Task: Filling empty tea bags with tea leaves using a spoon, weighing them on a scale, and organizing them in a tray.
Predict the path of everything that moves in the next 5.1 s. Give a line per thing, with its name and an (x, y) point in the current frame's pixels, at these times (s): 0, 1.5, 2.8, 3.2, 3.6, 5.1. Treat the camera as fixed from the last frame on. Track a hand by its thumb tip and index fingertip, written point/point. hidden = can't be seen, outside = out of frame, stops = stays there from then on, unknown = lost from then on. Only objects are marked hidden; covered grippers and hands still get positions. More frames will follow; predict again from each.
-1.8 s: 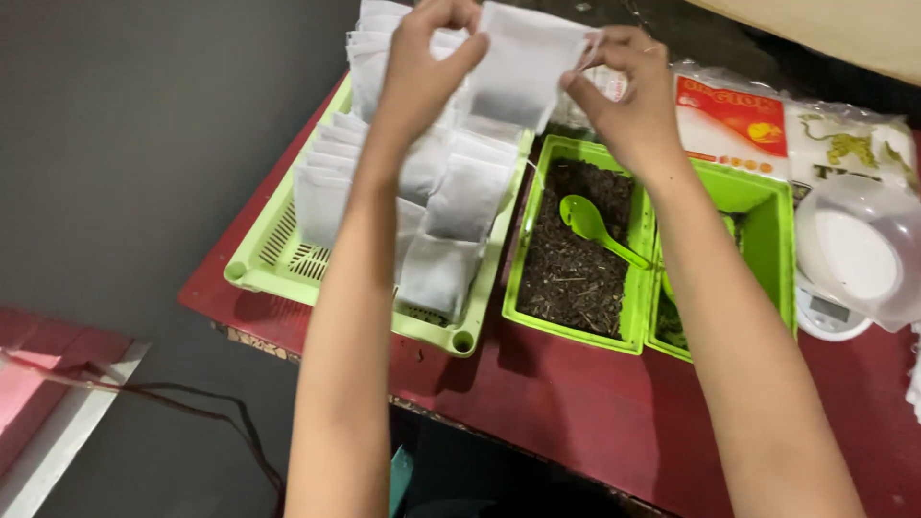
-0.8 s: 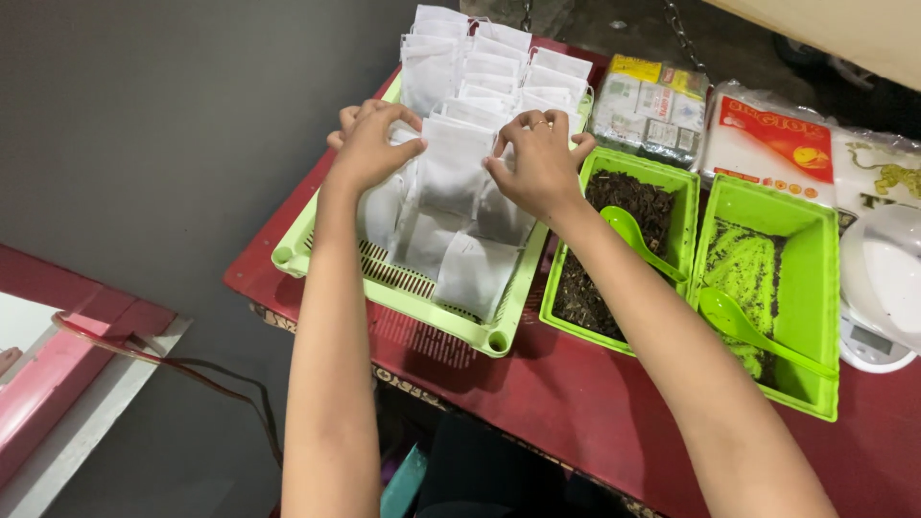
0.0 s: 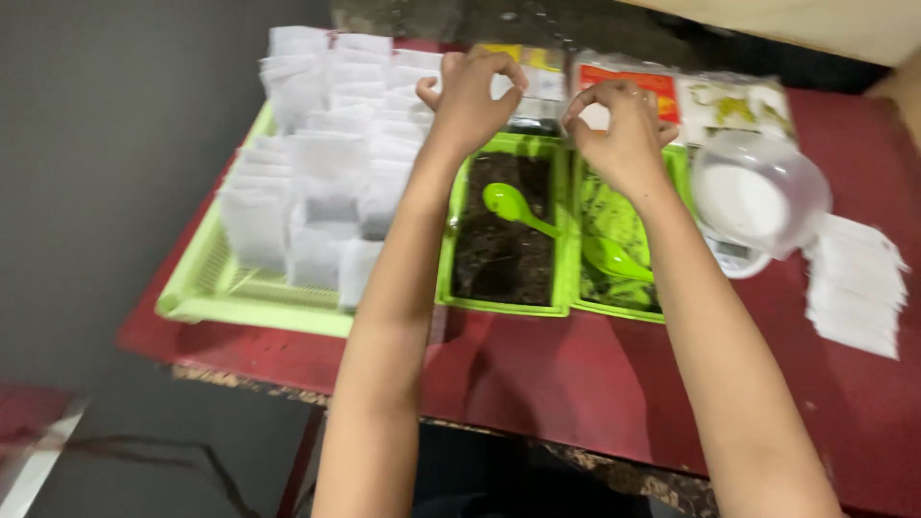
white drawstring tea bag: hidden (870, 248) (860, 134) (682, 120) (594, 139) (575, 144)
left hand: (514, 93)/(525, 92) (828, 254)/(834, 236) (899, 92)/(854, 142) (683, 79)/(681, 74) (603, 114)/(606, 97) (559, 123)/(563, 121)
right hand: (575, 127)/(567, 120) (863, 251)/(854, 241) (883, 131)/(891, 123) (729, 88)/(732, 65) (612, 111)/(611, 100) (618, 125)/(607, 104)

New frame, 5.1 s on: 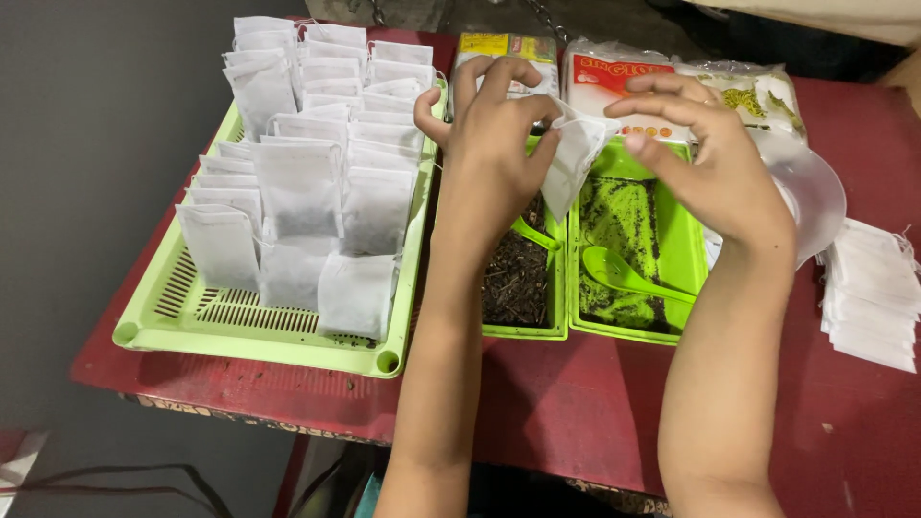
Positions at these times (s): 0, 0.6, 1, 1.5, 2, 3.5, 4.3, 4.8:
white drawstring tea bag: (571, 158) (583, 170) (578, 174) (579, 175) (586, 144) (563, 136) (561, 139) (565, 150)
left hand: (553, 134)/(558, 131) (573, 138)/(565, 140) (565, 146)/(566, 150) (573, 147)/(567, 148) (573, 151)/(562, 139) (538, 137)/(538, 130) (539, 135)/(541, 132) (578, 215)/(565, 136)
right hand: (621, 139)/(608, 112) (614, 143)/(629, 138) (603, 142)/(600, 136) (594, 154)/(607, 139) (611, 118)/(612, 105) (590, 129)/(600, 124) (598, 166)/(600, 133) (598, 150)/(591, 136)

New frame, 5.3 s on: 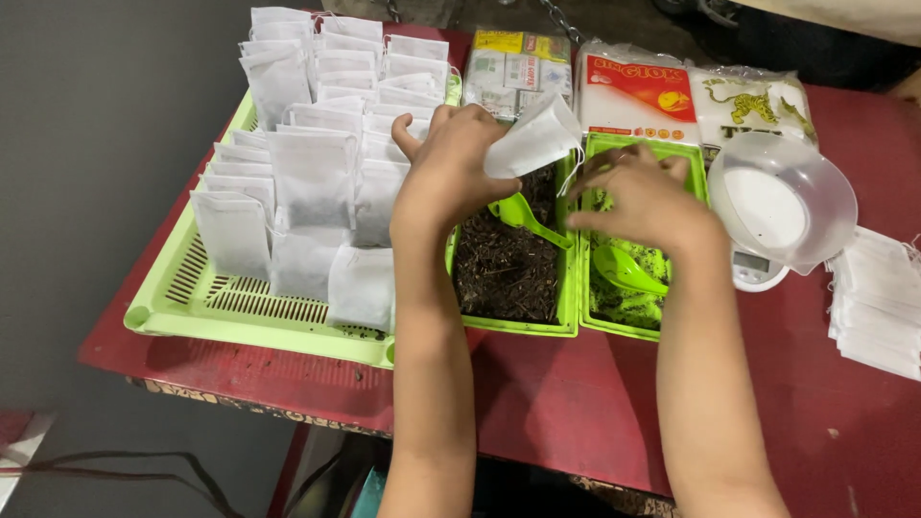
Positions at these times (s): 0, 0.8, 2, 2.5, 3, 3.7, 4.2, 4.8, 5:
white drawstring tea bag: (534, 140) (533, 131) (522, 125) (518, 126) (521, 125) (510, 122) (499, 121) (492, 122) (486, 120)
green plastic spoon: (527, 220) (524, 204) (532, 195) (552, 244) (529, 206) (510, 261) (515, 251) (504, 250) (492, 259)
left hand: (511, 187)/(508, 151) (521, 181)/(501, 155) (514, 173)/(494, 152) (507, 171)/(490, 156) (508, 172)/(496, 153) (499, 167)/(482, 154) (489, 165)/(472, 158) (487, 164)/(467, 159) (481, 164)/(461, 161)
right hand: (557, 222)/(575, 199) (543, 193)/(548, 182) (542, 198)/(542, 185) (564, 240)/(559, 235) (545, 201)/(547, 195) (521, 249)/(527, 251) (518, 232)/(531, 237) (512, 237)/(527, 240) (496, 235)/(514, 241)

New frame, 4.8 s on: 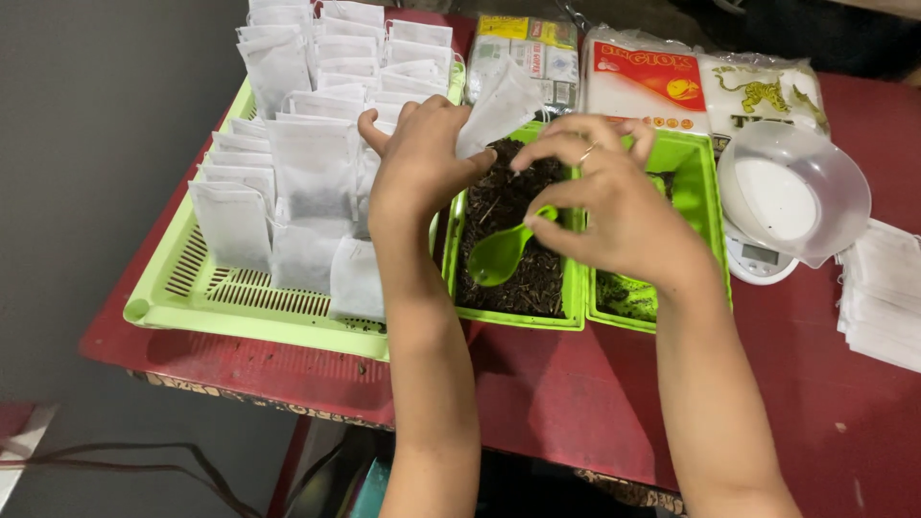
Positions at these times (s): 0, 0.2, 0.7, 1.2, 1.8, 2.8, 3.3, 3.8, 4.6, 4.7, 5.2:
white drawstring tea bag: (498, 109) (492, 108) (499, 111) (506, 112) (512, 115) (499, 114) (503, 116) (505, 117) (504, 142) (503, 144) (504, 151)
green plastic spoon: (514, 242) (501, 251) (550, 183) (540, 210) (536, 225) (566, 173) (560, 175) (552, 203) (607, 167) (607, 168) (621, 155)
left hand: (492, 153)/(472, 148) (486, 154)/(466, 150) (491, 158)/(474, 155) (496, 159)/(484, 156) (499, 166)/(481, 145) (490, 166)/(470, 148) (495, 161)/(478, 163) (491, 167)/(476, 149) (483, 186)/(474, 179) (475, 189)/(472, 183) (468, 195)/(469, 188)
right hand: (518, 228)/(534, 232) (502, 226)/(521, 233) (553, 167)/(567, 166) (543, 196)/(552, 198) (549, 204)/(552, 209) (586, 158)/(586, 159) (566, 167)/(569, 163) (566, 177)/(575, 180) (626, 144)/(631, 147) (634, 143)/(634, 145) (663, 126)/(664, 124)

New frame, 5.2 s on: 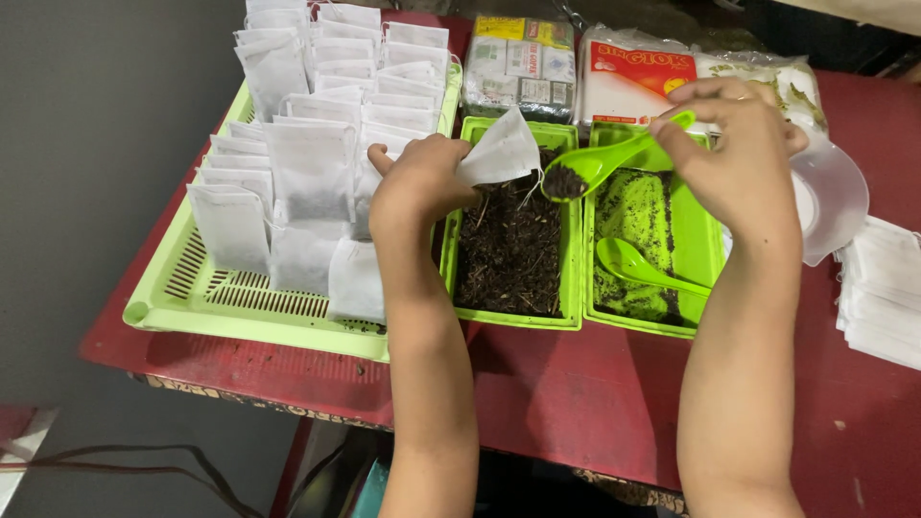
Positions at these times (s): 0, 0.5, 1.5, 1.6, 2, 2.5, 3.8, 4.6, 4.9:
white drawstring tea bag: (499, 151) (520, 155) (530, 136) (525, 138) (528, 127) (536, 132) (546, 141) (586, 101) (597, 84)
green plastic spoon: (616, 154) (634, 119) (648, 57) (655, 64) (561, 194) (547, 213) stops
left hand: (464, 195)/(465, 188) (482, 196)/(479, 189) (519, 176)/(498, 178) (515, 176)/(496, 174) (517, 173)/(496, 152) (522, 169)/(504, 159) (547, 206)/(519, 151) (554, 164)/(552, 148) (559, 145)/(553, 134)
right hand: (657, 125)/(658, 123) (690, 86)/(685, 91) (711, 63)/(699, 42) (719, 54)/(711, 41) (592, 175)/(598, 172) (603, 136)/(598, 145) (579, 150)/(578, 153) (589, 133)/(596, 120) (585, 150)/(588, 134)

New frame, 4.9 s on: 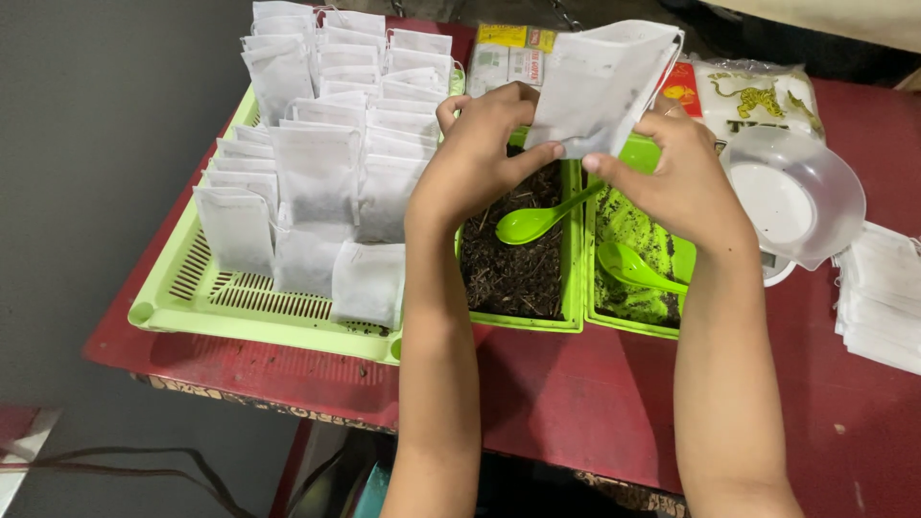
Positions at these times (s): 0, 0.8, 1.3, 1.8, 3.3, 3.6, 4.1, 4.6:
white drawstring tea bag: (599, 91) (590, 87) (612, 76) (603, 86) (600, 141) (612, 142) (572, 160) (578, 160)
left hand: (560, 150)/(555, 139) (565, 165)/(547, 142) (581, 151)/(568, 138) (594, 163)/(572, 141) (573, 188)/(550, 163) (614, 146)/(580, 125) (565, 130)/(570, 126) (577, 152)/(569, 108)
right hand: (586, 155)/(589, 140) (612, 137)/(624, 120) (617, 129)/(624, 121) (598, 147)/(598, 132) (616, 129)/(616, 118) (595, 141)/(613, 115) (619, 135)/(600, 108) (599, 138)/(610, 129)

